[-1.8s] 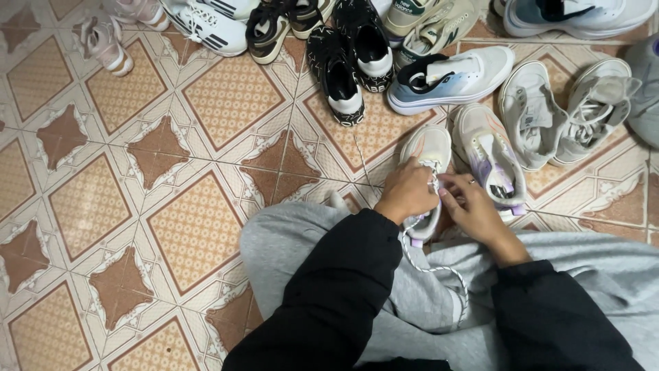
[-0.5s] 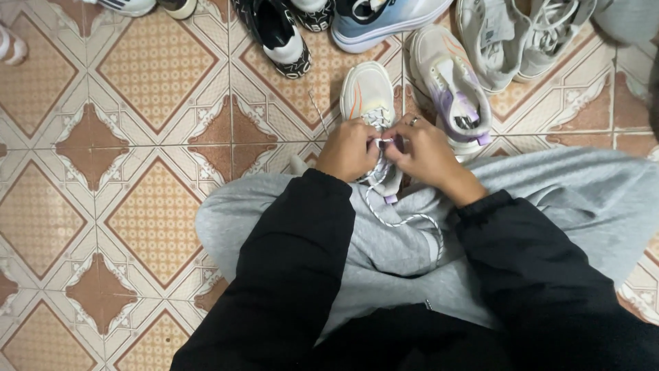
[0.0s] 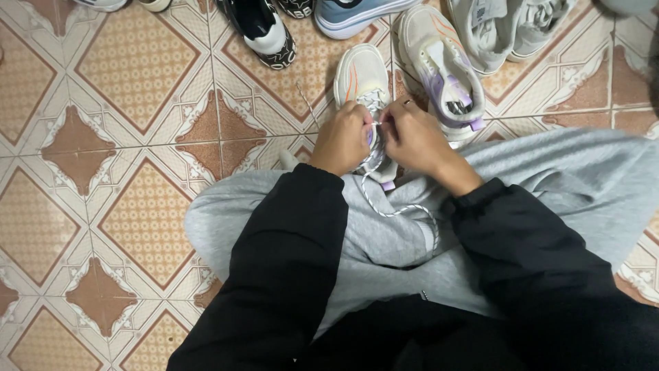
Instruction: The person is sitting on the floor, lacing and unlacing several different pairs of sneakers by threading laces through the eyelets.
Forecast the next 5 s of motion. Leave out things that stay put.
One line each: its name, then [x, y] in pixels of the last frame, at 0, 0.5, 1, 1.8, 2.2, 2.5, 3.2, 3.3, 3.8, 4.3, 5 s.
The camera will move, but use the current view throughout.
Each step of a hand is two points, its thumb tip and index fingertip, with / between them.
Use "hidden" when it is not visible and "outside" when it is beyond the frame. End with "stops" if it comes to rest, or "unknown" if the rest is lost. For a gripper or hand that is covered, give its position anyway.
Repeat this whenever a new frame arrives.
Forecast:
cream and lavender sneaker: [369, 111] [384, 105] [386, 115] [391, 86] [389, 89] [369, 91] [354, 106] [354, 106] [339, 110] [338, 116] [343, 122]
white speckled shoelace: [373, 139] [383, 130] [392, 132] [390, 99] [387, 95] [366, 94] [352, 95] [350, 94] [335, 102] [353, 129] [346, 118]
left hand: [367, 126]/[367, 127] [376, 117]/[377, 117] [377, 140]/[384, 122] [288, 68]/[268, 74] [258, 57]/[247, 76] [262, 55]/[243, 81] [267, 60]/[257, 85] [271, 60]/[260, 83] [230, 64]/[225, 72] [431, 259]/[392, 258] [335, 120]/[332, 119]
right hand: [387, 128]/[385, 124] [404, 112]/[401, 111] [410, 124]/[414, 106] [431, 78]/[438, 74] [465, 55]/[455, 72] [434, 68]/[453, 77] [468, 70]/[480, 56] [448, 98]/[449, 62] [349, 175]/[357, 162] [370, 129]/[366, 129] [350, 119]/[346, 110]

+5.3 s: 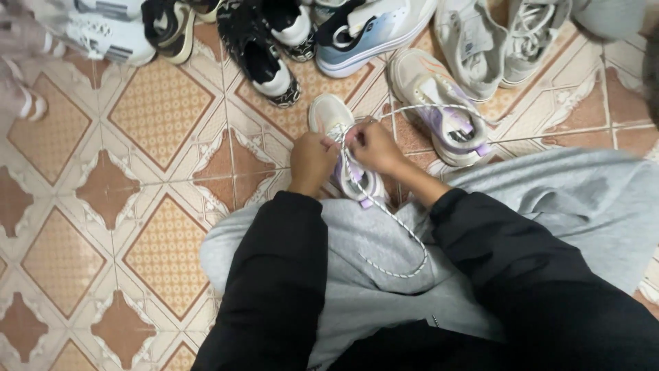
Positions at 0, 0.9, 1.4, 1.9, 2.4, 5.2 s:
cream and lavender sneaker: [345, 147] [344, 149] [351, 148] [359, 152] [366, 151] hidden
white speckled shoelace: [344, 144] [342, 143] [349, 148] [354, 154] [369, 180] hidden
left hand: [334, 149]/[334, 149] [330, 147]/[334, 150] [334, 145]/[338, 147] [342, 144]/[345, 147] [350, 153]/[353, 150] unknown
right hand: [351, 144]/[346, 143] [346, 141]/[347, 137] [352, 140]/[353, 133] [362, 150]/[366, 135] [364, 137]/[357, 126] unknown

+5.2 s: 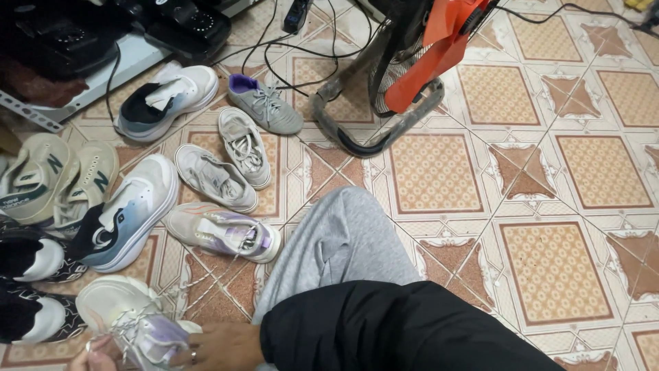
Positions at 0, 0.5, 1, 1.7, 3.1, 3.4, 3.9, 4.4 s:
cream and lavender sneaker: hidden [165, 315] [176, 270] [177, 277] [177, 307] stops
white speckled shoelace: hidden hidden [111, 334] [173, 289] [186, 296] [199, 308] [231, 335] [243, 330]

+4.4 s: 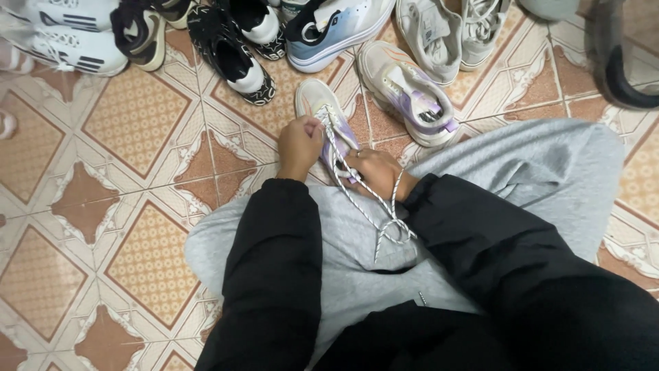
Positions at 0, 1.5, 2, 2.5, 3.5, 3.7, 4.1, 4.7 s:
cream and lavender sneaker: [327, 131] [321, 117] [343, 111] [336, 117] [334, 112] [335, 114] [334, 117] [340, 126]
white speckled shoelace: [352, 185] [271, 124] [297, 114] [340, 186] [343, 150] [350, 154] [344, 157] [351, 177]
left hand: [321, 130]/[320, 126] [114, 159]/[131, 151] [172, 128]/[171, 124] [352, 212]/[362, 198] [347, 147]/[346, 142] [339, 137]/[351, 145] [334, 145]/[319, 134] [325, 148]/[317, 142]
right hand: [341, 183]/[350, 171] [347, 167]/[359, 155] [349, 164]/[355, 154] [356, 165]/[348, 153] [344, 106]/[345, 105] [342, 109]/[344, 108] [340, 111]/[342, 105] [360, 114]/[362, 93]

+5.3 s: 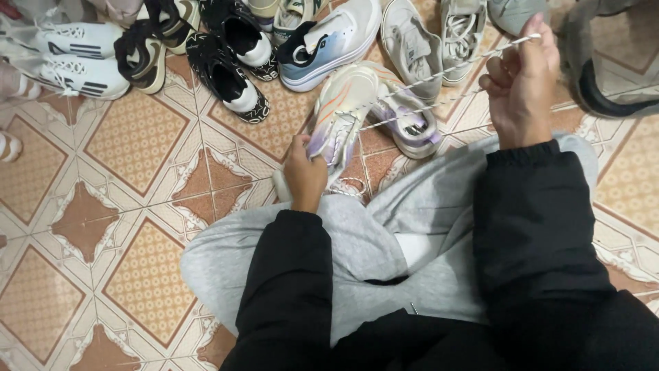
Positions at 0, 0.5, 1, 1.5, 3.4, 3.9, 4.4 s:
cream and lavender sneaker: [338, 122] [323, 118] [332, 100] [358, 111] [324, 126] [311, 123] [310, 117]
white speckled shoelace: [427, 88] [376, 117] [362, 145] [370, 143] hidden hidden outside
left hand: [314, 156]/[309, 144] [308, 156]/[305, 144] [314, 146]/[309, 131] [328, 151]/[325, 134] [286, 155]/[287, 144] [282, 154]/[281, 148] [296, 149]/[294, 153]
right hand: [483, 46]/[508, 38] [452, 160]/[438, 147] [369, 118]/[370, 107] [375, 110]/[379, 109] unknown

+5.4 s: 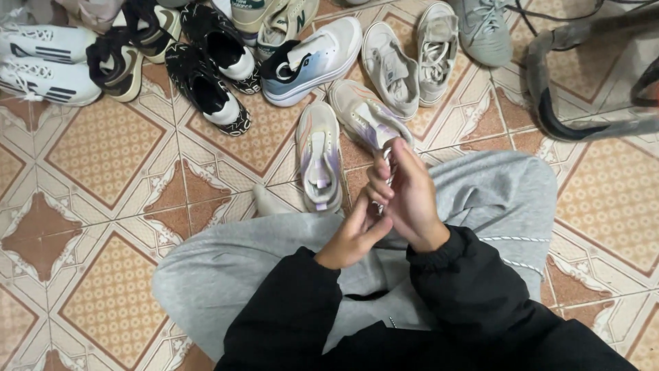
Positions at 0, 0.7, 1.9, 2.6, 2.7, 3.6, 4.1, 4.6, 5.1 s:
white speckled shoelace: [386, 180] [342, 166] [308, 201] [316, 185] [336, 182] [382, 188] [326, 187] [306, 198] [268, 193]
left hand: [396, 219]/[390, 203] [273, 165]/[282, 189] [280, 172]/[300, 192] [277, 171]/[287, 173] [305, 177]/[317, 182] [377, 203]/[385, 211] [287, 177]/[316, 166] [275, 171]/[302, 179] [240, 174]/[262, 177]
right hand: [399, 137]/[391, 148] [434, 122]/[425, 136] [324, 195]/[308, 212] [343, 184]/[338, 193] [364, 169]/[344, 161] [407, 150]/[396, 156] [354, 200]/[348, 201] [341, 200]/[337, 201] [322, 196]/[321, 167]

